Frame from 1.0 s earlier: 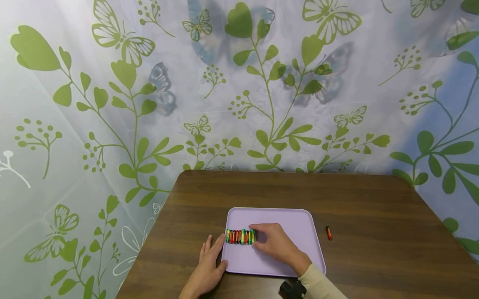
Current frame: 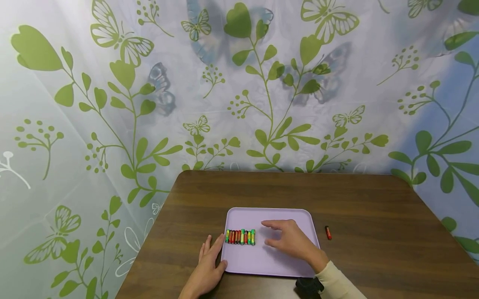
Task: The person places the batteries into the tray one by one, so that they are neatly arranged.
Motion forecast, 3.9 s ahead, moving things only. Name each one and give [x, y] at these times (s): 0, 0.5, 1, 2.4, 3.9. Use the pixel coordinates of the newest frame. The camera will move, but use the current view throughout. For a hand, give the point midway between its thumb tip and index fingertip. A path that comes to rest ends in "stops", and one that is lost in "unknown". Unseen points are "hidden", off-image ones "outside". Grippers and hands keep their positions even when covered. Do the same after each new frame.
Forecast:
red and black battery: [328, 233] hidden hidden [328, 232] [281, 224]
right hand: [267, 234] [287, 230] [304, 230] [328, 231] [282, 224]

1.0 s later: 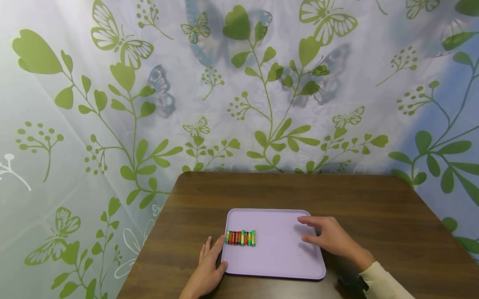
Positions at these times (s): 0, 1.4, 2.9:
red and black battery: hidden [328, 233] [280, 225]
right hand: [304, 231] [328, 232] [282, 226]

